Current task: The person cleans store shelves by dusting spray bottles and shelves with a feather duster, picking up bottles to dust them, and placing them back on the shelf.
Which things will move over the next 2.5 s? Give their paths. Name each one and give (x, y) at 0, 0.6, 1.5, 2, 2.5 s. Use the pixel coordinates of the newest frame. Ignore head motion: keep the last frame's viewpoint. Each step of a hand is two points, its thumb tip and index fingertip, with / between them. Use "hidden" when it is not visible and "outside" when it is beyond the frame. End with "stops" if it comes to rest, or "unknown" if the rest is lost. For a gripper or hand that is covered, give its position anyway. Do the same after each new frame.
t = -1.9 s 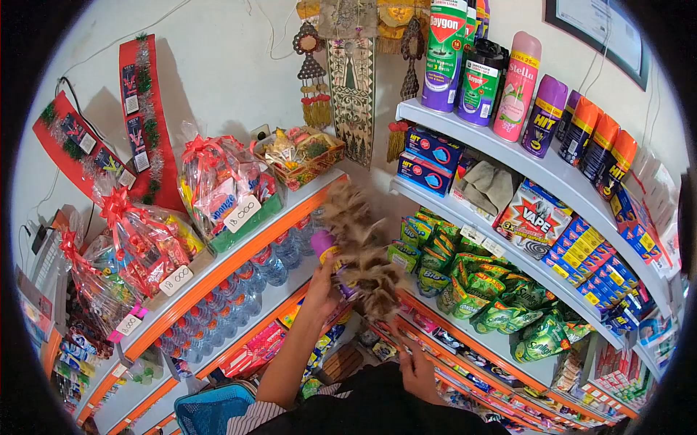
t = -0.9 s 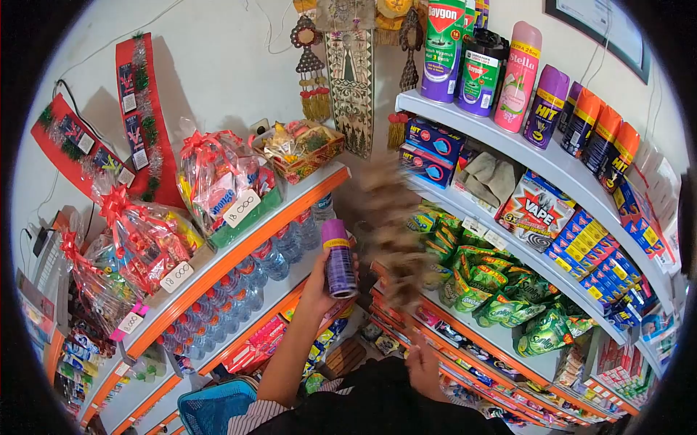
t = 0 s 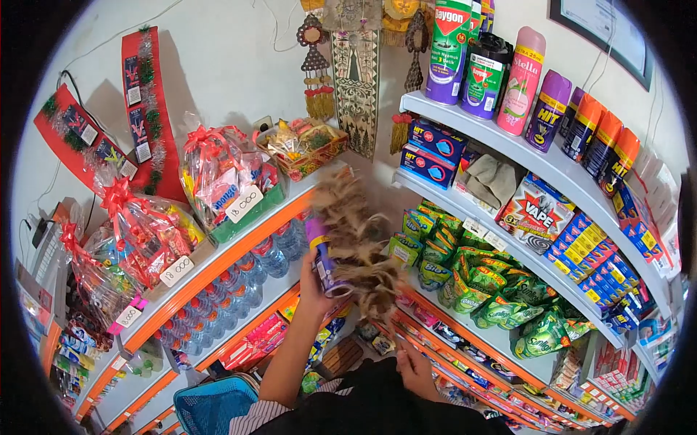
brown feather duster: (355, 245) (318, 230) (345, 211) (372, 205) (393, 197)
purple HIT spray can: (323, 257) (337, 275) (382, 280) (404, 265) (422, 261)
left hand: (313, 247)/(337, 248) (335, 277)/(350, 259) (347, 264)/(373, 258) (389, 273)/(399, 268) (392, 276)/(401, 260)
right hand: (395, 354)/(392, 338) (389, 320)/(390, 301) (385, 313)/(398, 278) (413, 299)/(437, 264) (424, 274)/(440, 227)

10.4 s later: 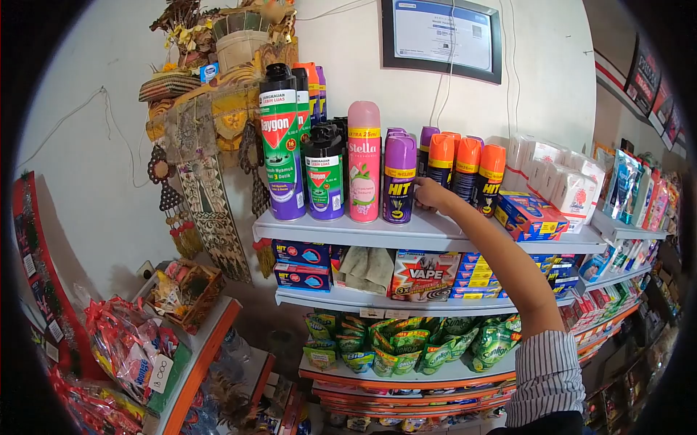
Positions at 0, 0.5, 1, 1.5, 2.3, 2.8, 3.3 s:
brown feather duster: hidden hidden (229, 406) (241, 402) (221, 418) (218, 418) (214, 407)

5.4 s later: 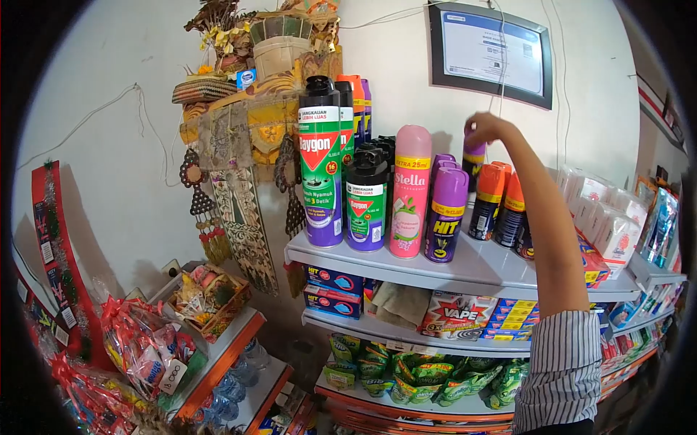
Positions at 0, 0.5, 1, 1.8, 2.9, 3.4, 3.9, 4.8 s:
brown feather duster: hidden (252, 378) (284, 377) (319, 327) (283, 370) (285, 384) (288, 385) (314, 371)
purple HIT spray can: hidden (495, 94) (301, 421) (271, 405) (271, 390) (273, 395) (276, 399) (282, 389)

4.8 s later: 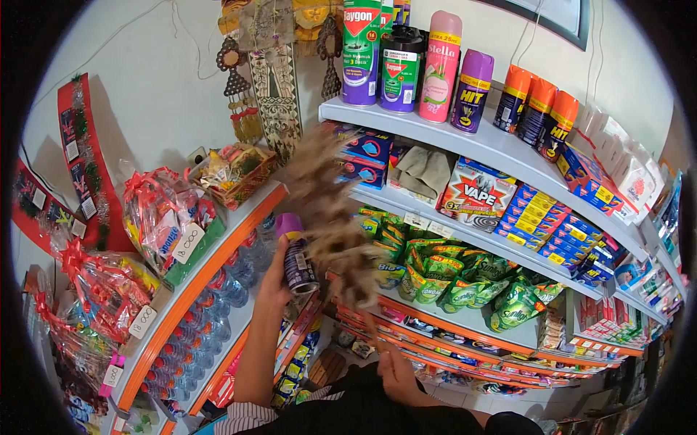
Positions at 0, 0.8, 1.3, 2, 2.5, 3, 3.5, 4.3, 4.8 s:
brown feather duster: (332, 223) (329, 226) (327, 233) (328, 235) (282, 265) (258, 283) (257, 288) (288, 278) (283, 283)
purple HIT spray can: (296, 256) (303, 255) (307, 256) (307, 261) (346, 269) (516, 161) (510, 107) stops
left hand: (279, 237)/(304, 241) (293, 238)/(315, 239) (300, 239)/(321, 243) (291, 257)/(316, 245) (330, 279)/(350, 266) (309, 305)/(299, 273) (301, 312)/(290, 291) (324, 304)/(318, 281) (318, 304)/(312, 286)
right hand: (379, 354)/(372, 346) (376, 355)/(370, 352) (382, 352)/(376, 349) (377, 345)/(371, 341) (347, 304)/(375, 266) (494, 195)/(500, 172) (504, 124)/(513, 105) stops

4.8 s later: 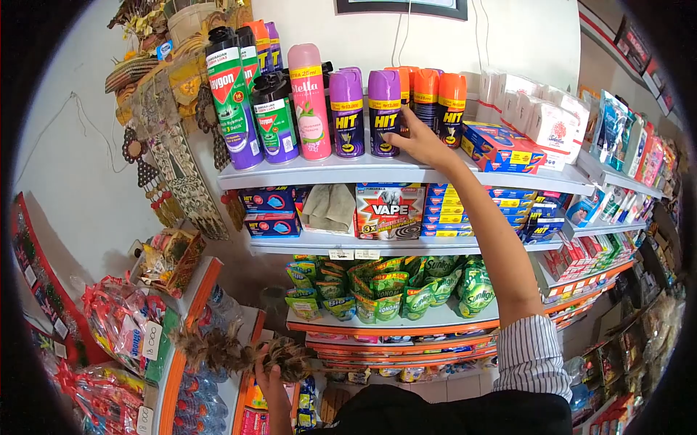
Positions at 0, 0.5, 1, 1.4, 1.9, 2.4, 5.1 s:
brown feather duster: (240, 353) (240, 356) (239, 353) (245, 352) (246, 368) (240, 387) hidden
left hand: (276, 363)/(266, 348) (275, 364)/(265, 349) (278, 364)/(267, 349) (284, 363)/(275, 351) (277, 370)/(273, 360) (267, 384)/(258, 378) unknown
right hand: (384, 136)/(394, 105) (383, 136)/(394, 104) (382, 136)/(393, 104) (384, 137)/(394, 107) (426, 88)/(426, 75) (405, 91)/(391, 64) unknown

